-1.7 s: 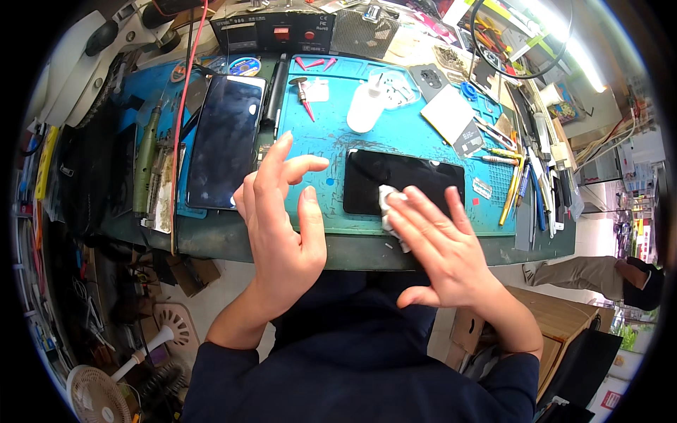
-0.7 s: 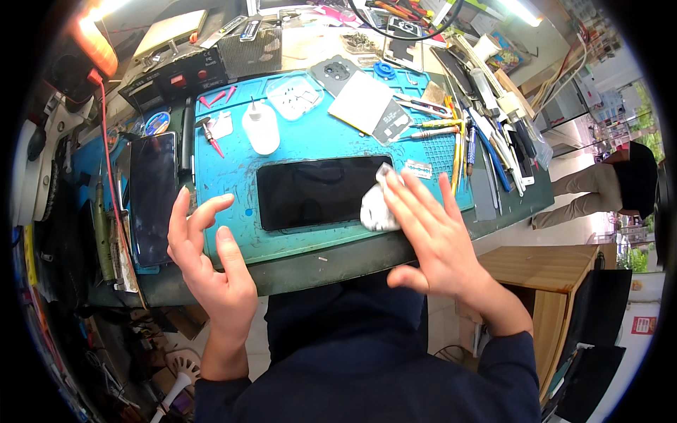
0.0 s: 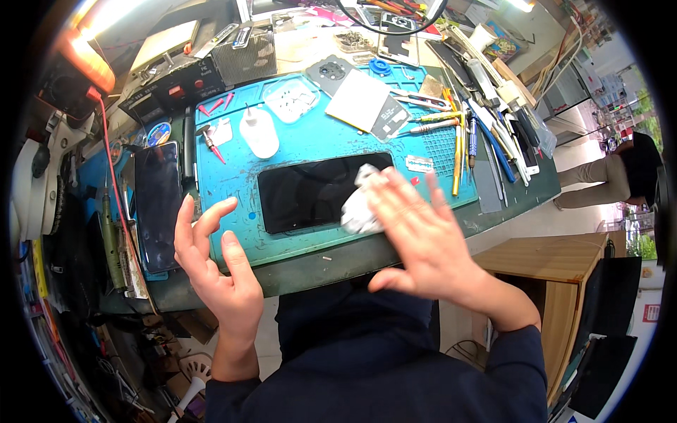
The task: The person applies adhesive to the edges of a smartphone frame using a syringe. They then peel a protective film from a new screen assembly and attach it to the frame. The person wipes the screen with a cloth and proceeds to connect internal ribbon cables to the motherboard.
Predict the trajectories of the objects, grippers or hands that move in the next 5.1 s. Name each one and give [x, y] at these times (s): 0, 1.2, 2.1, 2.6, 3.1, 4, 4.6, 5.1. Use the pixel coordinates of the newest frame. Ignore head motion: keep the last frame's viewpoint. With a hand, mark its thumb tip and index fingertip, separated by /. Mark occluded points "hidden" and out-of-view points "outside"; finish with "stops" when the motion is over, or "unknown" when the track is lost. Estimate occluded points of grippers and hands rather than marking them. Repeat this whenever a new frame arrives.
black smartphone with open back: [327, 192] [327, 192] [342, 178] [350, 182] [358, 201] [349, 213] stops
crumpled white cloth: [362, 204] [376, 198] [508, 198] [496, 157] stops
left hand: [224, 237]/[192, 197] [228, 231]/[199, 190] [342, 193]/[348, 141] [352, 166]/[346, 122] [345, 181]/[343, 138] [338, 176]/[336, 150] [344, 180]/[343, 153] [347, 185]/[345, 161]
right hand: [366, 287]/[379, 192] [394, 226]/[395, 189] [529, 202]/[528, 190] [503, 179]/[514, 145] [389, 172]/[386, 149] [373, 172]/[370, 160] [372, 168]/[367, 158] [371, 169]/[365, 158]

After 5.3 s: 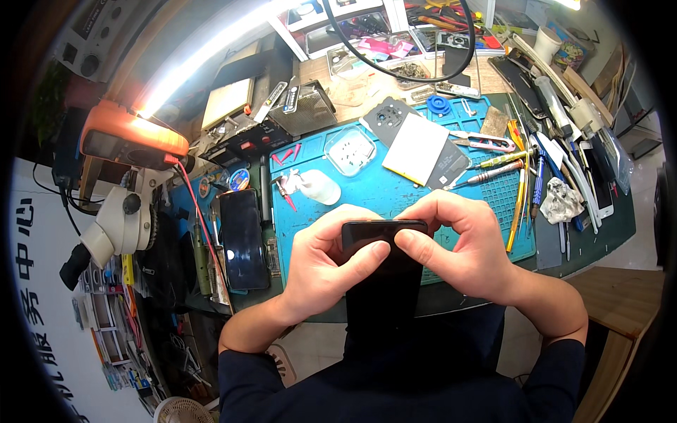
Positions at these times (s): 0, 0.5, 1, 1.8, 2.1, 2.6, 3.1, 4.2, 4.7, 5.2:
black smartphone with open back: [384, 275] [386, 273] [386, 274] [371, 215] [384, 253] stops
translucent plastic squeeze bottle: [318, 187] [318, 187] [318, 187] [318, 187] [318, 187] [363, 206] [501, 62] hidden hidden hidden
left hand: [382, 251]/[383, 226] [384, 252]/[386, 229] [383, 247]/[387, 232] [305, 219]/[312, 164] [256, 211]/[242, 170] [370, 217]/[333, 154] [312, 196]/[326, 190] [362, 297]/[351, 264] [363, 305]/[355, 275] [366, 307]/[358, 277]
right hand: [403, 240]/[402, 226] [406, 240]/[405, 224] [406, 237]/[408, 227] [410, 260]/[413, 246] [422, 256]/[413, 244] [366, 243]/[366, 180] [500, 54]/[504, 52] [393, 264]/[388, 261] [404, 272]/[380, 262] [408, 278]/[381, 262]

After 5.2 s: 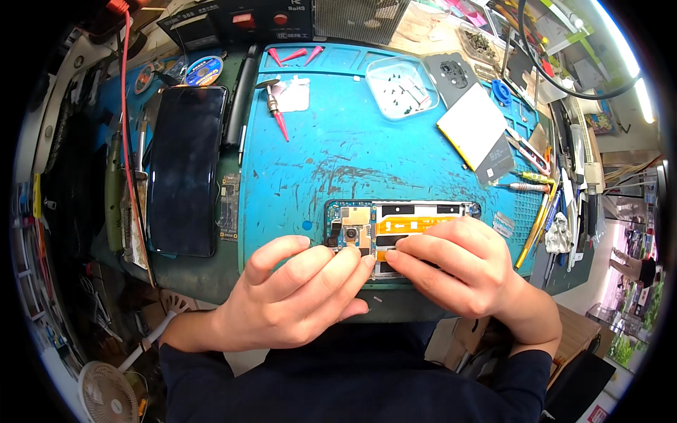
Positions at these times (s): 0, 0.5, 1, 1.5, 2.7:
left hand: [362, 303]/[360, 262] [362, 303]/[361, 261] [361, 302]/[360, 260] [359, 298]/[360, 259] [324, 265]/[366, 248]
right hand: [424, 275]/[404, 251] [422, 274]/[403, 251] [423, 275]/[404, 252] [416, 272]/[395, 251] [464, 234]/[465, 216]

